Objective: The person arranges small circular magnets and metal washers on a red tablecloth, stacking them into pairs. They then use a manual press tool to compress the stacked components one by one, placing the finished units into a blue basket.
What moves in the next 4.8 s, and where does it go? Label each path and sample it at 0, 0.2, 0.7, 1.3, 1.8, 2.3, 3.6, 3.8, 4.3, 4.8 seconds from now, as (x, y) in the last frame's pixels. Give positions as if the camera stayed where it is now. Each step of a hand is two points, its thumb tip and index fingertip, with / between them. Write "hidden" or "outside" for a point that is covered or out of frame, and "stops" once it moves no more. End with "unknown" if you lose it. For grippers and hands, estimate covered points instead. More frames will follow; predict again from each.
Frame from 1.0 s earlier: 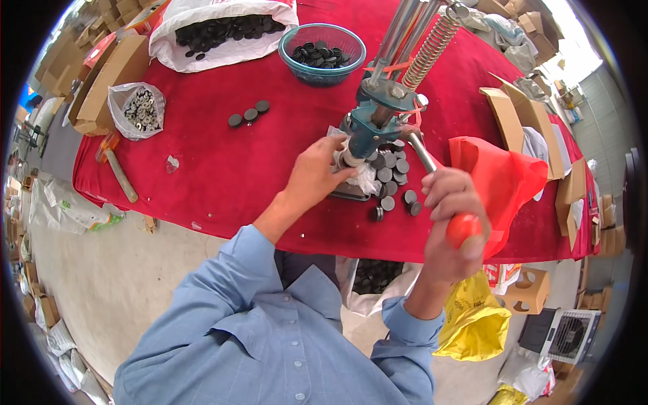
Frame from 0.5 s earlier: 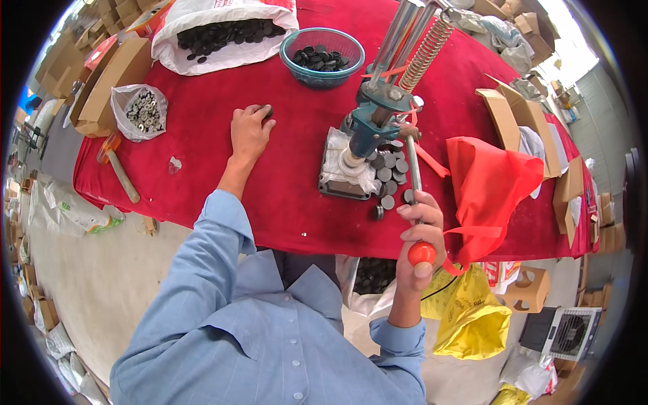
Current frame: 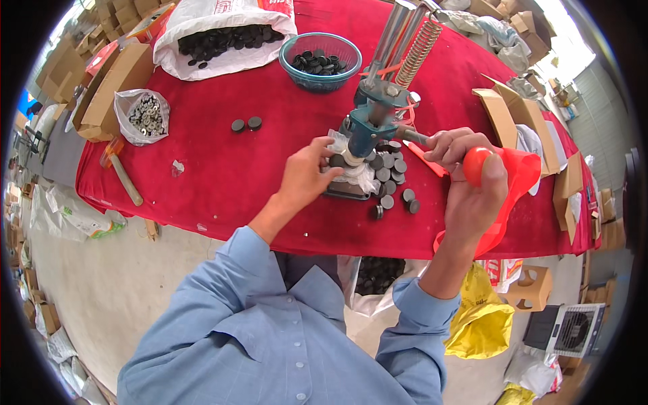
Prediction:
metal press lever with red ball knob: (433, 144) (430, 141) (410, 183) (418, 171) (422, 164) (411, 183) (411, 182) (417, 175) (423, 89) (411, 88)
black round magnet stack: (254, 124) (254, 124) (282, 137) (321, 156) hidden hidden hidden hidden hidden hidden
black round magnet stack: (238, 126) (238, 126) (238, 126) (238, 126) (238, 126) (239, 132) hidden hidden (349, 175) (359, 214)
left hand: (337, 169)/(327, 139) (352, 169)/(343, 137) (260, 129)/(260, 117) (323, 166)/(321, 142) (339, 162)/(334, 138) (244, 137)/(239, 123) (325, 173)/(312, 145) (333, 173)/(321, 143) (348, 182)/(336, 150) (351, 224)/(355, 201)
right hand: (492, 161)/(444, 158) (491, 159)/(445, 155) (416, 266)/(398, 236) (445, 242)/(417, 215) (460, 233)/(423, 206) (419, 266)/(401, 233) (420, 263)/(401, 235) (439, 252)/(410, 223) (430, 80)/(427, 62) (359, 156)/(370, 138)

